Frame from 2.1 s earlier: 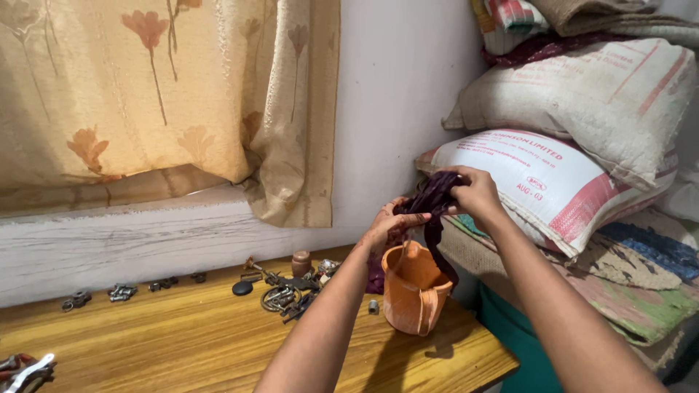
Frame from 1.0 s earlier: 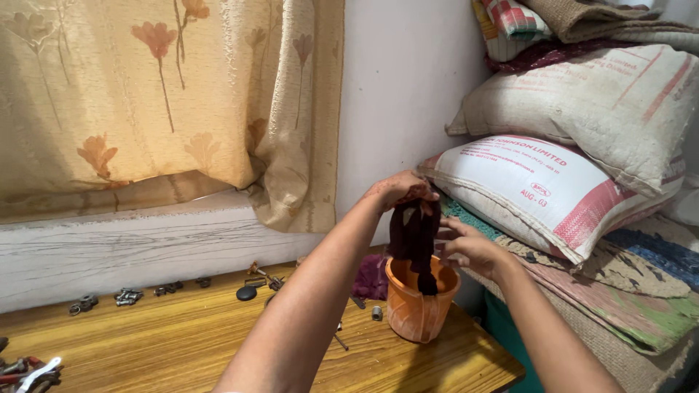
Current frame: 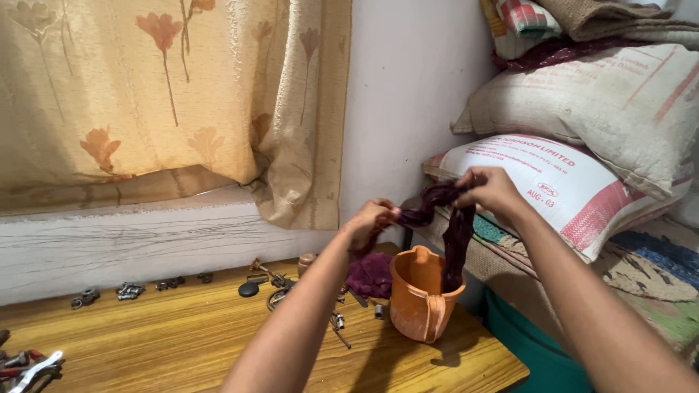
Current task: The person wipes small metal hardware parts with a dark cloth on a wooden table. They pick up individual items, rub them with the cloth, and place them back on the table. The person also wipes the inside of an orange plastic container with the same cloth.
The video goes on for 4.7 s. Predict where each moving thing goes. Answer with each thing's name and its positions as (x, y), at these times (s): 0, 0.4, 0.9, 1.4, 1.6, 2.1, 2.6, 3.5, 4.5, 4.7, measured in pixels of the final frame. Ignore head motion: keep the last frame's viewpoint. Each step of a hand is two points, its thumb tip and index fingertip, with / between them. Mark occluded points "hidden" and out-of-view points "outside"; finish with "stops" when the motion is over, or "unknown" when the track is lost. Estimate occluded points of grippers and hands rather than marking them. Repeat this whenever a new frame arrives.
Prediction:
dark maroon wet cloth: (446, 207) (444, 195) (436, 219) (428, 241) (425, 249) (449, 220) (451, 233) (435, 262) (434, 241) (446, 235)
left hand: (400, 210)/(398, 213) (416, 239)/(409, 229) (410, 257)/(408, 260) (410, 255)/(400, 246) (411, 224)/(405, 217) (423, 218)/(420, 206) (434, 225)/(431, 193) (428, 246)/(436, 240) (423, 250)/(410, 203) (420, 247)/(419, 194)
right hand: (459, 206)/(457, 188) (467, 169)/(484, 134) (422, 271)/(421, 266) (422, 283)/(411, 284) (440, 230)/(426, 226) (482, 222)/(486, 199) (435, 240)/(433, 236) (425, 271)/(428, 266) (427, 248)/(429, 235) (438, 224)/(434, 228)

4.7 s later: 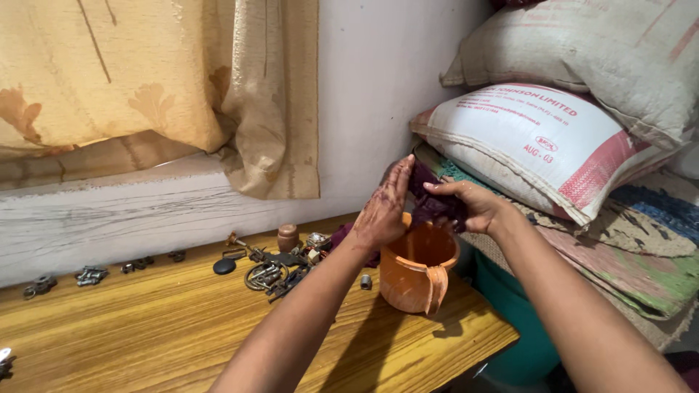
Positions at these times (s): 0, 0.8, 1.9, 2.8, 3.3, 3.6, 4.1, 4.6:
dark maroon wet cloth: (435, 200) hidden (434, 215) (397, 212) (422, 201) (443, 199) (444, 184) (334, 317)
orange plastic mug: (417, 269) (417, 269) (417, 269) (417, 269) (417, 269) (417, 269) (417, 269) (402, 235)
crumpled purple cloth: (344, 238) (344, 238) (344, 238) (344, 238) (349, 240) (353, 204) (337, 222) (337, 222)
left hand: (407, 213)/(405, 155) (407, 200)/(408, 197) (406, 201)/(441, 168) (392, 235)/(393, 230) (366, 239)/(365, 230) (374, 228)/(374, 218) (367, 224)/(359, 212) (383, 204)/(380, 210)
right hand: (426, 188)/(422, 193) (409, 217)/(419, 213) (414, 208)/(426, 206) (397, 202)/(412, 206) (414, 216)/(423, 196) (430, 209)/(443, 208) (445, 171)/(453, 163) (338, 338)/(338, 311)

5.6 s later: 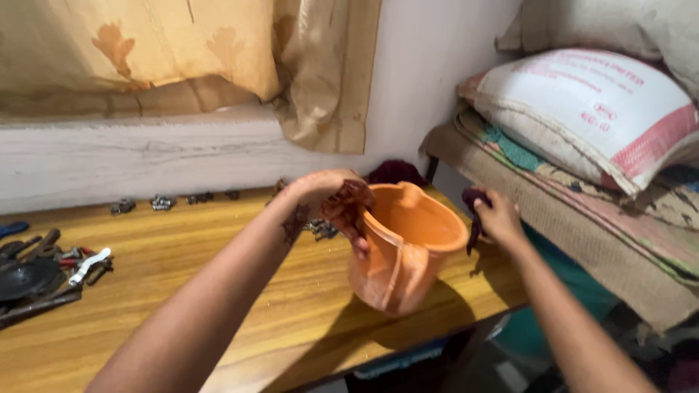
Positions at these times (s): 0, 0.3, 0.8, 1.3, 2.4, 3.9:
dark maroon wet cloth: (474, 212) (484, 191) (500, 194) (471, 187) (433, 252) (434, 218)
orange plastic mug: (405, 249) (476, 301) (507, 364) (489, 365) (469, 355) (461, 346)
left hand: (361, 217)/(358, 228) (421, 261)/(416, 269) (462, 316)/(463, 308) (466, 337)/(462, 333) (432, 326)/(440, 331) (428, 348)/(431, 355)
right hand: (476, 202)/(475, 190) (488, 192)/(480, 182) (497, 181)/(496, 163) (469, 183)/(466, 163) (437, 252)/(423, 243) (435, 223)/(433, 210)

